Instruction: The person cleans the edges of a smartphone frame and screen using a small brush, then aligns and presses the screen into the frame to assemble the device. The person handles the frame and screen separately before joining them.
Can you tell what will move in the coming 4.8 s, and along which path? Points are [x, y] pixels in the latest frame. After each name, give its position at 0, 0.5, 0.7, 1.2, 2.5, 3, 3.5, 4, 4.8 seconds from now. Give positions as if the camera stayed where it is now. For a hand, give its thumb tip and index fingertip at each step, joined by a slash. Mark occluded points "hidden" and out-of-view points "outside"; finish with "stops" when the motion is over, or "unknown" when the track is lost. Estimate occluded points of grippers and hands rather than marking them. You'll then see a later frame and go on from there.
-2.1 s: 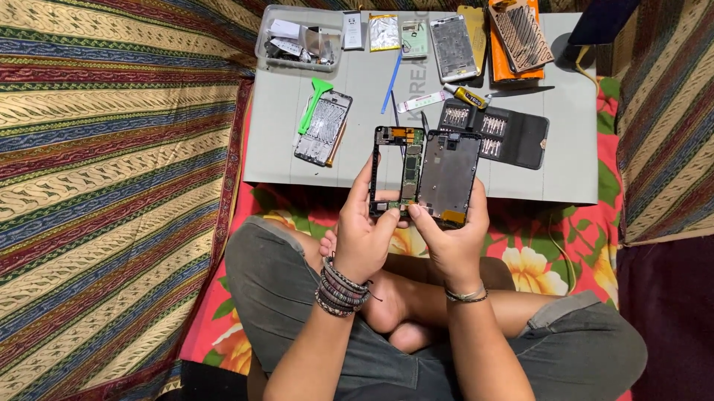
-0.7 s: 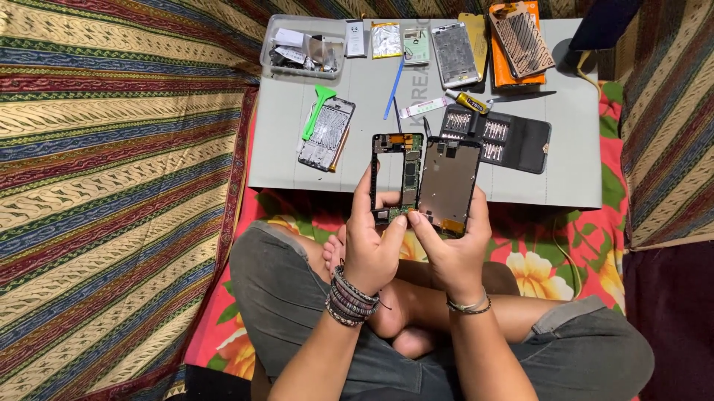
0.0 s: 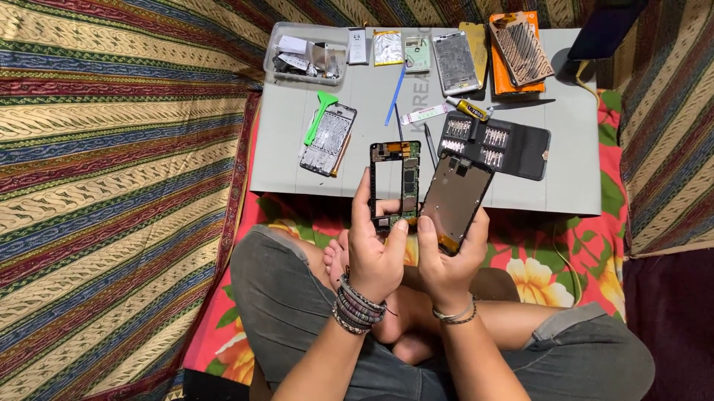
phone screen with gray metal backing: [455, 199] [467, 208] [466, 210] [464, 204] [458, 201] [457, 201] [452, 205] [449, 205] [457, 211]
left hand: [408, 221]/[370, 166] [410, 233]/[372, 180] [411, 230]/[373, 175] [406, 228]/[371, 176] [404, 234]/[375, 176] stops
right hand: [425, 219]/[455, 199] [428, 226]/[462, 212] [431, 227]/[463, 212] [433, 221]/[462, 204] [431, 220]/[456, 203] [430, 222]/[454, 204] [426, 224]/[450, 207] [425, 223]/[450, 205] [425, 226]/[458, 212]

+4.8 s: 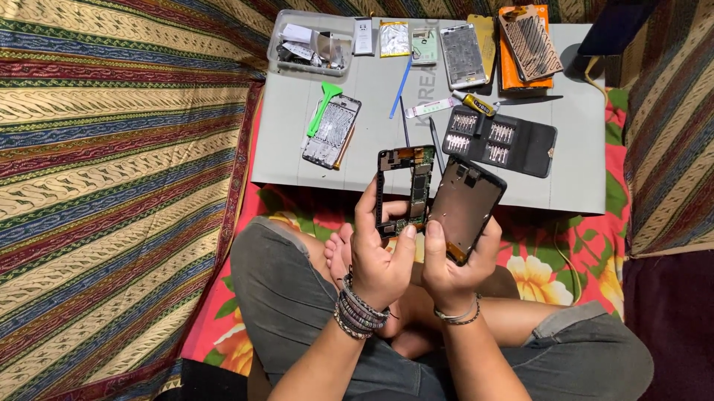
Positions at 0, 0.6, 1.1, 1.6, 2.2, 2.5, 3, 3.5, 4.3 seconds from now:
black phone frame with circuit board: [404, 192] [404, 190] [403, 190] [393, 191] [390, 190] [395, 189] [375, 182] [367, 180] [383, 186]
phone screen with gray metal backing: [464, 207] [462, 207] [465, 201] [453, 196] [442, 202] [444, 201] [424, 187] [416, 193] [414, 200]
left hand: [417, 228]/[381, 175] [413, 227]/[378, 174] [412, 224]/[381, 174] [403, 224]/[373, 179] [404, 216]/[373, 173] [402, 219]/[374, 174] [382, 217]/[359, 173] [370, 214]/[347, 169] [384, 220]/[364, 172]
right hand: [431, 222]/[464, 208] [430, 223]/[463, 209] [436, 219]/[463, 200] [426, 217]/[450, 199] [413, 220]/[446, 201] [415, 216]/[446, 201] [445, 210]/[430, 176] [423, 221]/[424, 176] [405, 235]/[426, 182]

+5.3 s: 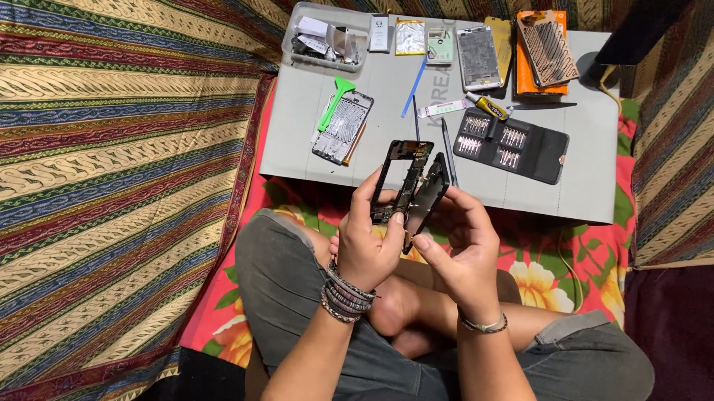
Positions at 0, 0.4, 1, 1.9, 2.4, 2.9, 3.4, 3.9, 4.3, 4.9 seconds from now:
black phone frame with circuit board: [399, 184] [399, 184] [398, 189] [401, 187] [404, 188] [402, 192] [398, 192] [389, 185] [396, 189] [407, 197]
phone screen with gray metal backing: [426, 200] [425, 201] [421, 211] [423, 210] [425, 210] [417, 211] [415, 210] [422, 203] [422, 207] [428, 209]
left hand: [399, 215]/[381, 168] [397, 215]/[380, 168] [389, 215]/[383, 181] [394, 215]/[383, 178] [392, 217]/[386, 179] [386, 216]/[387, 180] [385, 214]/[380, 181] [376, 218]/[372, 172] [383, 223]/[379, 174] [394, 230]/[401, 192]
right hand: [415, 239]/[445, 186] [413, 240]/[443, 188] [405, 251]/[445, 188] [407, 250]/[449, 188] [416, 252]/[459, 205] [403, 247]/[448, 207] [402, 251]/[445, 203] [423, 236]/[440, 186] [415, 237]/[437, 178] [417, 239]/[454, 167]

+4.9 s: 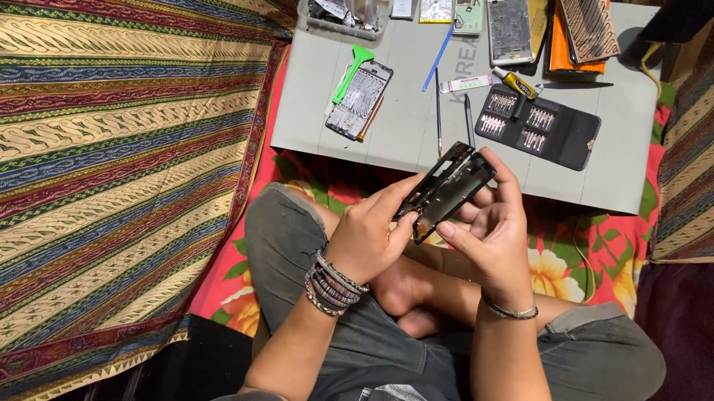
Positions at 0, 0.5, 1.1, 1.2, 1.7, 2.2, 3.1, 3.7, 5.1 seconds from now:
black phone frame with circuit board: [432, 182] [430, 183] [425, 183] [425, 184] [424, 184] [421, 181] [417, 181] [420, 187] [415, 188]
phone screen with gray metal backing: [453, 196] [450, 199] [441, 204] [441, 205] [436, 203] [434, 202] [437, 206] [435, 216] [437, 212]
left hand: [415, 216]/[427, 176] [408, 213]/[410, 205] [405, 210]/[404, 203] [405, 211]/[402, 205] [403, 210]/[405, 202] [403, 212]/[404, 194] [399, 209]/[401, 194] [404, 214]/[402, 199] [400, 227]/[404, 196]
right hand: [440, 227]/[484, 152] [433, 235]/[488, 151] [421, 239]/[480, 158] [422, 239]/[480, 159] [418, 236]/[476, 159] [417, 235]/[477, 157] [418, 239]/[476, 160] [409, 255]/[467, 171] [417, 245]/[461, 161]

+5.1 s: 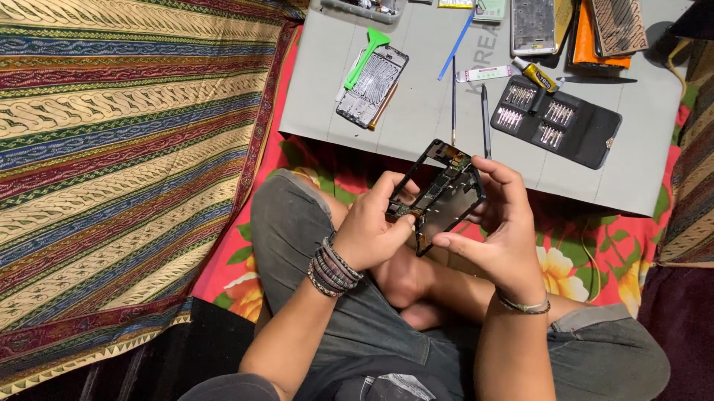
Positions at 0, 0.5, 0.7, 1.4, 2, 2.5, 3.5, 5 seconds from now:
black phone frame with circuit board: [427, 182] [430, 185] [430, 185] [428, 184] [429, 183] [431, 181] [431, 180] [453, 184]
phone screen with gray metal backing: [451, 207] [449, 206] [449, 205] [445, 207] [444, 206] [448, 203] [451, 193] [461, 186]
left hand: [410, 221]/[416, 190] [414, 217]/[419, 189] [413, 216]/[416, 191] [412, 212]/[419, 194] [413, 211]/[420, 191] [415, 210]/[421, 191] [417, 215]/[426, 181] [434, 220]/[450, 181]
right hand: [429, 240]/[477, 155] [433, 238]/[482, 157] [432, 238]/[481, 158] [425, 242]/[478, 161] [424, 240]/[477, 158] [430, 235]/[478, 156] [441, 214]/[475, 147] [440, 208]/[477, 151]

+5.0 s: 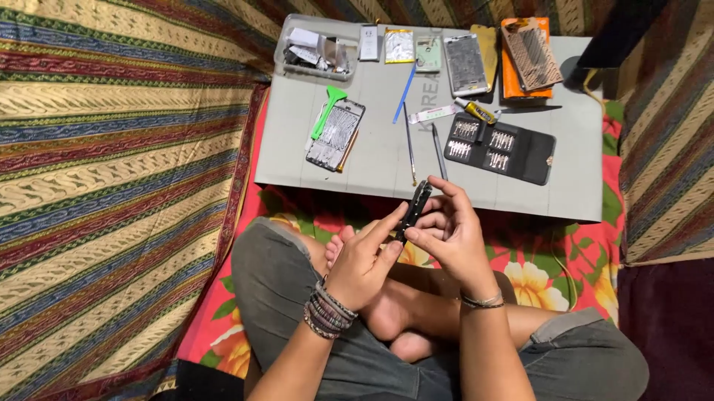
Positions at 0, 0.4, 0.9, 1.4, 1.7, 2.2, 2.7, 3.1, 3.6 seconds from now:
black phone frame with circuit board: [413, 209] [417, 213] [419, 212] [426, 194] [416, 196] [406, 186] [407, 188] [407, 192] [407, 182]
phone screen with gray metal backing: [419, 211] [426, 214] [423, 215] [427, 198] [418, 200] [409, 190] [410, 190] [410, 193] [410, 183]
left hand: [397, 244]/[407, 207] [418, 259]/[402, 203] [430, 260]/[419, 210] [430, 240]/[412, 197] [398, 210]/[407, 212] [394, 204]/[398, 219] [395, 204]/[397, 228] [393, 204]/[394, 228] [387, 200]/[393, 216]
right hand: [406, 233]/[432, 179] [416, 232]/[435, 176] [422, 228]/[431, 183] [441, 202]/[435, 188] [432, 203]/[426, 192] [411, 206]/[403, 203] [411, 206]/[404, 220] [409, 208]/[404, 222] [409, 199]/[405, 213]

